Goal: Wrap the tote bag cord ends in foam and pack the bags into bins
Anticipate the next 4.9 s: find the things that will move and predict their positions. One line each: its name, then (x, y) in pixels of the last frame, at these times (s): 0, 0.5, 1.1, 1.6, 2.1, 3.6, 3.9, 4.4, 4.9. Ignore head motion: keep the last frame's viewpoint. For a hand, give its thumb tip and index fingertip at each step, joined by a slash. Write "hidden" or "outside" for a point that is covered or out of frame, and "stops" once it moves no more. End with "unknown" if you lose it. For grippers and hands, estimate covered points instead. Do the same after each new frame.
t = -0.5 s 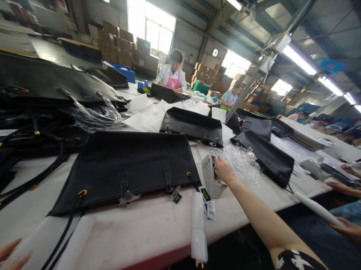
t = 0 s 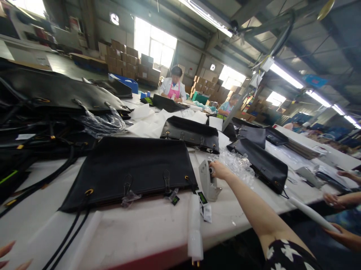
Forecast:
small tape roll on black hub: (211, 168) (181, 209) outside outside outside (145, 246) (148, 247) outside (166, 244)
right hand: (213, 176)/(210, 168) (178, 220)/(177, 200) outside/(136, 268) outside/(135, 269) outside/(138, 253) (148, 250)/(143, 239) (152, 246)/(147, 233) (148, 261)/(136, 267) (172, 237)/(163, 230)

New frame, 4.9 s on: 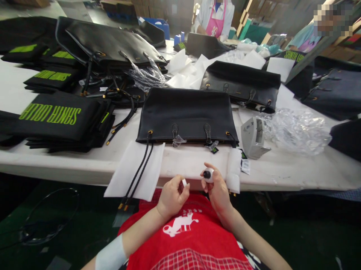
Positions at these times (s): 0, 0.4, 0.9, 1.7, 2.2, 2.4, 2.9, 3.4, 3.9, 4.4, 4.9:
small tape roll on black hub: (209, 175) (216, 176) (226, 181) (208, 185) (211, 199) (210, 199) (206, 199) (207, 198) (206, 198) (206, 199) (206, 202)
left hand: (187, 186)/(185, 188) (199, 198)/(197, 191) (215, 187)/(221, 190) (203, 193)/(208, 193) (203, 196)/(214, 190) (202, 196)/(214, 190) (200, 195)/(204, 196) (201, 194)/(209, 195) (198, 195)/(205, 200) (201, 195)/(204, 194) (202, 200)/(203, 201)
right hand: (214, 171)/(206, 166) (223, 172)/(214, 167) (222, 193)/(228, 173) (209, 195)/(208, 181) (213, 185)/(206, 201) (212, 185)/(206, 201) (205, 183)/(203, 202) (209, 181)/(201, 200) (204, 182)/(201, 201) (207, 186)/(200, 198) (206, 196)/(200, 198)

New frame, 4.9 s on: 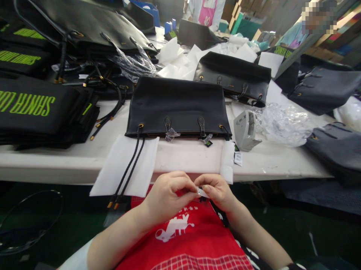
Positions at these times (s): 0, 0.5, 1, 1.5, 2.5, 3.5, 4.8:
small tape roll on black hub: (202, 194) (203, 195) (202, 197) (203, 190) (198, 186) (200, 175) (196, 162)
left hand: (198, 192)/(198, 193) (198, 194)/(200, 194) (197, 195)/(196, 198) (197, 187)/(198, 189) (193, 185)/(192, 190) (194, 174)/(189, 179) (187, 171)/(193, 167)
right hand: (201, 187)/(195, 190) (201, 189)/(194, 192) (199, 186)/(194, 195) (203, 177)/(195, 190) (201, 180)/(188, 187) (202, 171)/(193, 173) (196, 167)/(195, 158)

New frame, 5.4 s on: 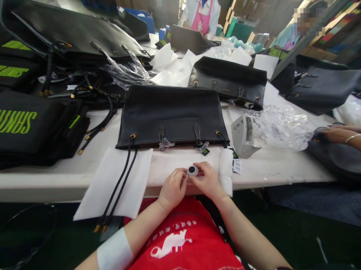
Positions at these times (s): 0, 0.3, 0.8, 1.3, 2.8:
small tape roll on black hub: (192, 171) (191, 172) (189, 169) (193, 169) (211, 167)
right hand: (192, 176)/(193, 167) (191, 177)/(191, 166) (190, 173)/(190, 162) (193, 175)/(194, 162) (213, 176)/(212, 160)

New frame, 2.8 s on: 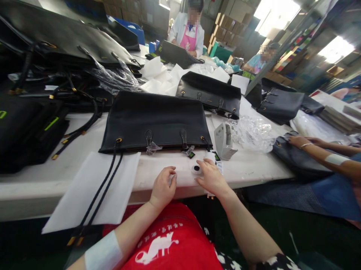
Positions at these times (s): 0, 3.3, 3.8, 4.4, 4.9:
small tape roll on black hub: (197, 170) (227, 133) stops
strip of clear tape: hidden hidden hidden (232, 139) (234, 149)
right hand: (198, 178)/(197, 163) (227, 139)/(225, 132) (232, 137)/(229, 134) (233, 138)/(231, 140) (237, 150)/(236, 151)

